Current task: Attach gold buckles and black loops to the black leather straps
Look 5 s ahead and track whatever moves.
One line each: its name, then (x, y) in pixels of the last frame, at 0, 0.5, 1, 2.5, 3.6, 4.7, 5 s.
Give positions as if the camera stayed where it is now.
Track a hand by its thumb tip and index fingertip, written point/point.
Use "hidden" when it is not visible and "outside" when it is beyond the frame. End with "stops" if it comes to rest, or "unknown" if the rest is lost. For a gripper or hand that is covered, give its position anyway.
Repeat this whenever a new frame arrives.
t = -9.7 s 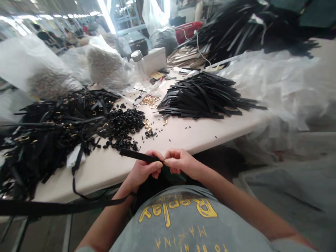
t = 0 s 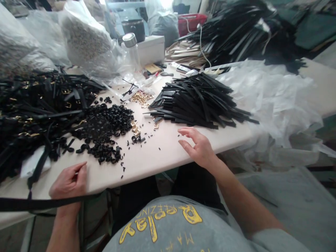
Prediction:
black leather strap: hidden hidden (163, 149) (137, 178) (156, 162) (146, 164) (143, 163)
left hand: (85, 166)/(85, 163) (85, 172)/(85, 168) (99, 197)/(103, 207) (132, 171)/(134, 187) (111, 140)/(110, 145) (140, 165)/(137, 159) (148, 166)/(147, 163)
right hand: (179, 140)/(177, 133) (179, 121)/(179, 118) (175, 156)/(171, 156) (139, 181)/(137, 175) (157, 164)/(159, 166) (148, 167)/(145, 151) (148, 163)/(142, 149)

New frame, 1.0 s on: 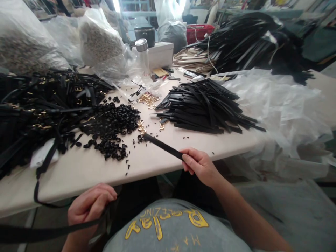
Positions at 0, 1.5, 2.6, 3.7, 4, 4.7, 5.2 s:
black leather strap: (169, 149) (143, 175) (162, 162) (153, 163) (150, 161) (157, 144) (156, 143)
left hand: (105, 191)/(108, 202) (139, 168)/(139, 184) (119, 137)/(117, 142) (147, 163)/(144, 157) (154, 165)/(153, 162) (142, 128)/(140, 126) (140, 123)/(138, 125)
right hand: (181, 157)/(176, 157) (145, 179)/(143, 173) (163, 164)/(164, 166) (156, 165)/(152, 150) (155, 162)/(150, 148) (161, 151)/(161, 155) (161, 151)/(161, 154)

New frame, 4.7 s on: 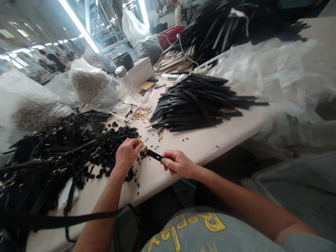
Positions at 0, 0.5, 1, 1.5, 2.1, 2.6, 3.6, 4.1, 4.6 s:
black leather strap: (156, 156) (155, 156) (156, 158) (155, 157) (155, 155) (154, 158) (153, 158) (154, 157) (159, 165)
gold buckle: hidden hidden hidden hidden (146, 149) (144, 153) (155, 160) (141, 158) (151, 164)
left hand: (141, 144)/(140, 143) (139, 139)/(139, 142) (141, 138)/(140, 138) (141, 133)/(138, 135) (143, 147)/(140, 150) (143, 155)/(142, 156) (152, 163)/(150, 163) (137, 157)/(136, 159) (147, 160)/(146, 163)
right hand: (162, 162)/(164, 166) (162, 162)/(163, 165) (162, 163)/(164, 167) (162, 163)/(164, 167) (159, 160)/(162, 165) (160, 163)/(164, 169) (157, 163)/(158, 168) (158, 162)/(158, 167) (155, 163)/(154, 165)

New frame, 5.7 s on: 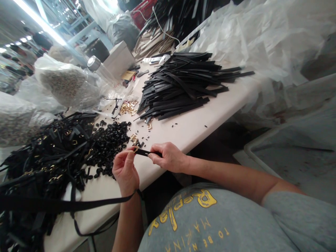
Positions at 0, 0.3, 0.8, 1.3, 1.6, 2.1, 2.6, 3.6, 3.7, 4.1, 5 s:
black leather strap: (145, 153) (144, 153) (143, 150) (144, 154) (142, 153) (143, 152) (143, 159) (139, 140) (144, 139) (138, 131) (136, 133)
gold buckle: (136, 150) (134, 150) (145, 150) (143, 152) (143, 152) (146, 151) (147, 156) (138, 150) (144, 150) (145, 145) (149, 146)
left hand: (131, 152)/(131, 154) (130, 152)/(130, 155) (140, 154)/(139, 155) (138, 153)/(136, 156) (138, 152)/(130, 146) (143, 153)/(140, 152) (143, 158)/(142, 156) (137, 153)/(137, 152) (142, 153)/(141, 151) (148, 152)/(150, 152) (131, 146)/(132, 149)
right hand: (150, 155)/(154, 160) (150, 157)/(154, 161) (149, 156)/(152, 160) (151, 160)/(154, 164) (151, 160)/(155, 164) (146, 157)/(149, 162) (147, 160)/(152, 164) (144, 151)/(148, 146) (143, 157)/(144, 151) (140, 151)/(141, 152) (144, 149)/(149, 150)

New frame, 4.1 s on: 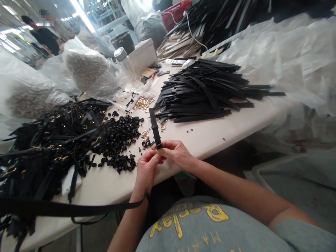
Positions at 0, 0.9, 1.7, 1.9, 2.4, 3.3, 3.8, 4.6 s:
black leather strap: (155, 130) (151, 131) (152, 128) (152, 128) (151, 131) (145, 136) (148, 137) (145, 139)
small black loop: (154, 127) (151, 131) (152, 129) (152, 129) (151, 131) (145, 136) (148, 137) (146, 139)
small black loop: hidden hidden hidden (147, 142) (144, 144) (155, 145) (159, 149) (157, 145)
left hand: (161, 153)/(162, 154) (142, 143)/(142, 146) (146, 143)/(144, 144) (145, 145)/(144, 144) (142, 141)/(140, 141) (154, 149)/(150, 145) (158, 153)/(157, 149) (156, 148)/(153, 147)
right hand: (156, 151)/(154, 152) (157, 149)/(161, 151) (158, 147)/(162, 150) (159, 148)/(162, 150) (158, 149)/(162, 152) stops

